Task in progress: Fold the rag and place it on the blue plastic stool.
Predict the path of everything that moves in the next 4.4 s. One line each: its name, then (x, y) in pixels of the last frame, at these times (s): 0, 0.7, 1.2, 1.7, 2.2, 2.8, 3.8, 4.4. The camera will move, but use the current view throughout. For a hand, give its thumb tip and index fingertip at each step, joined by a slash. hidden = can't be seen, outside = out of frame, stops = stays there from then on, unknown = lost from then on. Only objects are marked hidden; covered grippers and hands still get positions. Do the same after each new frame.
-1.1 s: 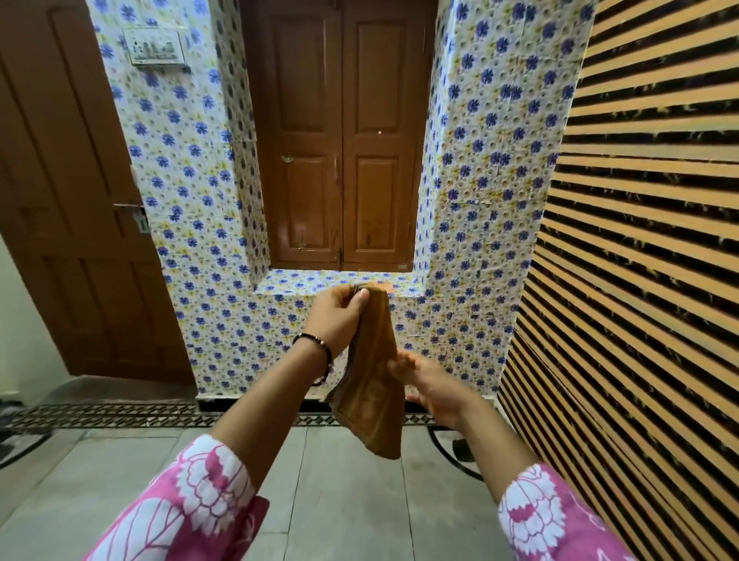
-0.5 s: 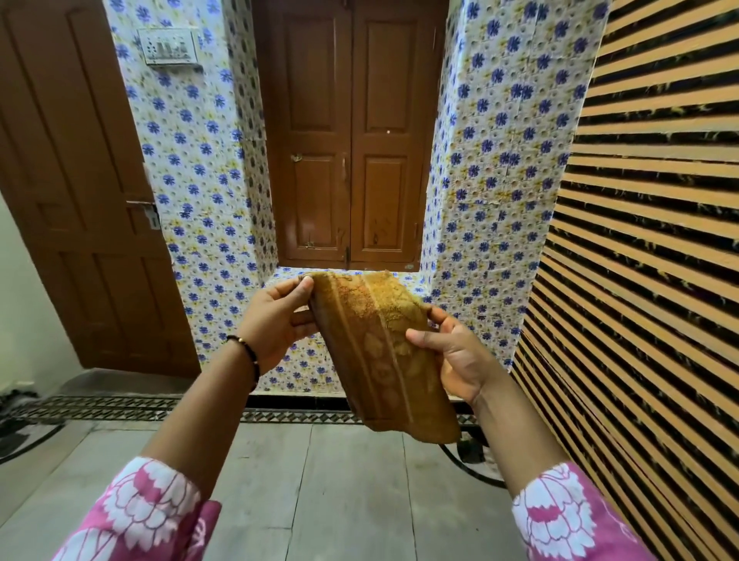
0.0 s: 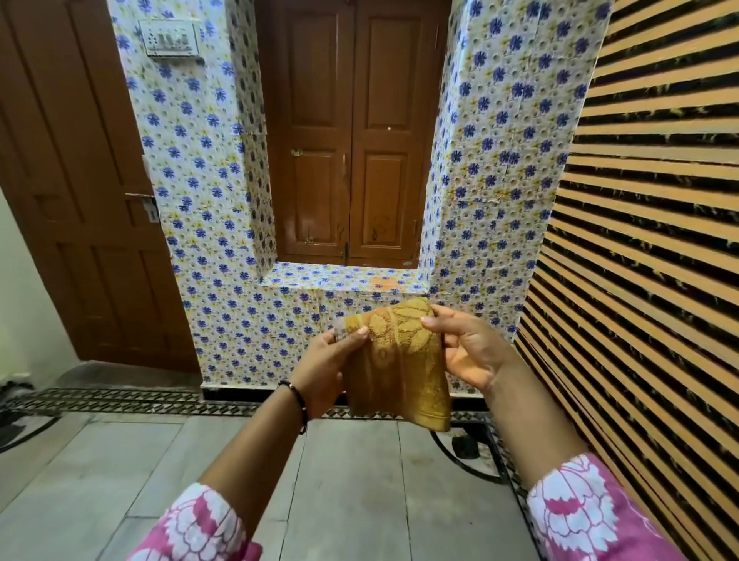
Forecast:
mustard-yellow patterned rag: (397, 361) (402, 323) (397, 355) (414, 335) (468, 393) outside hidden hidden
left hand: (371, 334)/(375, 332) (363, 292)/(370, 287) (362, 295)/(380, 312) (366, 319)/(396, 328) (432, 376)/(414, 319) outside unknown
right hand: (418, 324)/(412, 311) (455, 297)/(455, 279) (452, 332)/(415, 341) (452, 304)/(447, 296) (496, 389)/(514, 347) outside unknown

